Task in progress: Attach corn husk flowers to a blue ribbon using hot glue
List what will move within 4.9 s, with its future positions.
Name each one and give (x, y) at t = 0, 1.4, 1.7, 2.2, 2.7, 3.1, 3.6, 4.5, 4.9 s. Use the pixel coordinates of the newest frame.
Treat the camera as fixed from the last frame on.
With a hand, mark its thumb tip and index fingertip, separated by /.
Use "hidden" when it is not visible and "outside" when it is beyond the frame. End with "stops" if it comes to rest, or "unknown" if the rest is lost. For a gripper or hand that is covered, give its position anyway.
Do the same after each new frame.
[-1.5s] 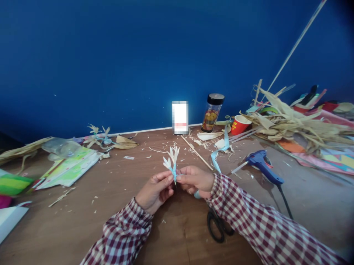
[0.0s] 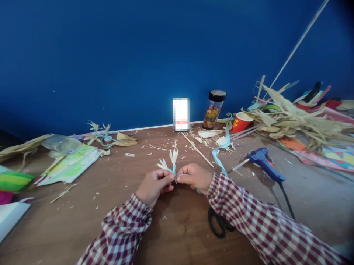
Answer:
left hand: (177, 176)/(174, 178) (174, 171)/(175, 173) (175, 173)/(179, 170) (174, 175)/(178, 172) (176, 175)/(175, 178) (176, 175)/(176, 179) (176, 176)/(174, 181) (174, 174)/(178, 172) (176, 171)/(176, 174)

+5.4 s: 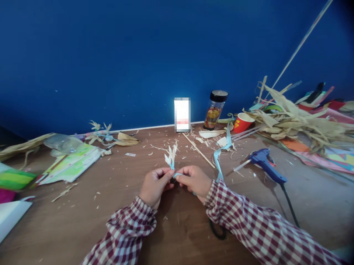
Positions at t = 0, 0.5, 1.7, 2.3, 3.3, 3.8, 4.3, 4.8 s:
corn husk flower sprig on a wire stem: (173, 166) (175, 165) (172, 166) (173, 167) (174, 172) (173, 170) stops
left hand: (176, 171)/(175, 172) (174, 169)/(179, 168) (175, 173)/(176, 174) (177, 174)/(175, 175) (180, 180)/(177, 184) (179, 179)/(176, 180) stops
right hand: (175, 176)/(175, 180) (175, 173)/(178, 180) (175, 177)/(177, 181) (176, 176)/(176, 180) (179, 185)/(180, 188) (179, 181)/(178, 182) stops

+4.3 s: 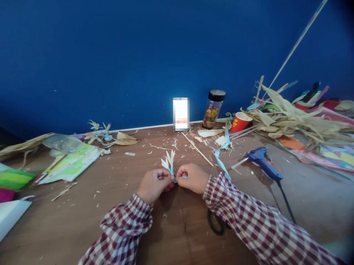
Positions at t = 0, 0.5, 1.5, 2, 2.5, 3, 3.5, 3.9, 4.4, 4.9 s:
light blue ribbon: (222, 165) (221, 165) (223, 166) (224, 169) (225, 170) (225, 170) (224, 169) (223, 164) (223, 180) (223, 180)
blue hot glue gun: (262, 160) (262, 160) (262, 160) (262, 160) (262, 160) (262, 160) (262, 160) (262, 160) (262, 160) (271, 154)
left hand: (176, 179)/(173, 180) (178, 177)/(173, 177) (177, 180)/(174, 179) (173, 181)/(171, 179) (167, 186)/(171, 171) (166, 190)/(177, 182) (168, 191)/(178, 184) (167, 192)/(178, 185) (165, 193)/(178, 185) (163, 192)/(176, 186)
right hand: (178, 181)/(178, 181) (178, 178)/(178, 180) (174, 176)/(177, 179) (174, 176)/(176, 178) (174, 176)/(177, 177) (176, 179)/(179, 179) (180, 178)/(182, 176) (188, 172)/(188, 170) (224, 161)/(224, 156) (277, 166)/(278, 159)

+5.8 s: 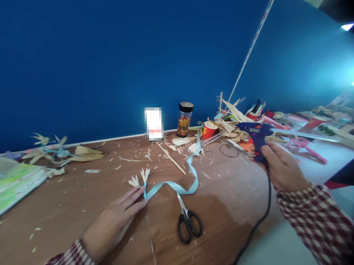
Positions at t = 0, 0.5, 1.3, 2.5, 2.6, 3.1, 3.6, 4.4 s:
blue hot glue gun: (258, 137) (180, 181) (166, 192) (164, 193) (164, 193) (165, 194) (166, 192) (164, 190)
right hand: (261, 147)/(254, 143) (185, 184)/(185, 199) (170, 193)/(169, 208) (171, 195)/(173, 212) (171, 194)/(173, 211) (172, 196)/(173, 212) (174, 195)/(176, 211) (172, 192)/(174, 209)

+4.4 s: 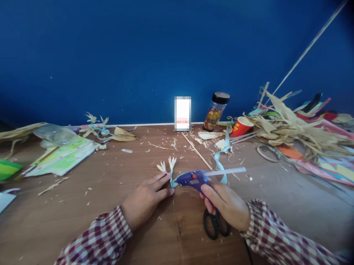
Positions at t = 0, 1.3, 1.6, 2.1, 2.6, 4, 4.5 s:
light blue ribbon: (223, 177) (223, 177) (223, 177) (223, 177) (223, 177) (223, 177) (215, 161)
blue hot glue gun: (196, 181) (249, 171) (283, 163) (274, 164) (276, 165) stops
left hand: (163, 195)/(174, 191) (159, 194)/(174, 190) (158, 194)/(173, 189) (160, 193)/(175, 190) (160, 194)/(174, 191) (164, 195)/(174, 189) (173, 177)/(173, 174)
right hand: (203, 184)/(203, 201) (259, 183)/(257, 168) (286, 172)/(291, 163) (281, 173)/(282, 158) (204, 180)/(197, 173) (170, 169)/(176, 176) (170, 171)/(174, 175)

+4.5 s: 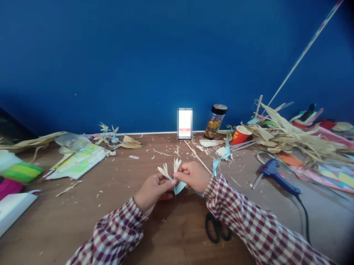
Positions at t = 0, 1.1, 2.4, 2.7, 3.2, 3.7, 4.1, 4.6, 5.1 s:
light blue ribbon: (215, 166) (215, 171) (216, 173) (216, 173) stops
left hand: (177, 180)/(177, 179) (180, 182)/(175, 183) (180, 183)/(175, 184) (180, 183)/(174, 184) (180, 183)/(172, 184) (180, 184)/(171, 184) (178, 183)/(174, 181) (180, 187)/(180, 188) (181, 189)/(179, 188)
right hand: (174, 175)/(178, 180) (177, 186)/(181, 190) (183, 198)/(183, 196) (181, 197)/(183, 196) (182, 198)/(183, 198) (179, 203)/(184, 202) (179, 202)/(184, 202) (178, 195)/(181, 198) (180, 196)/(183, 198)

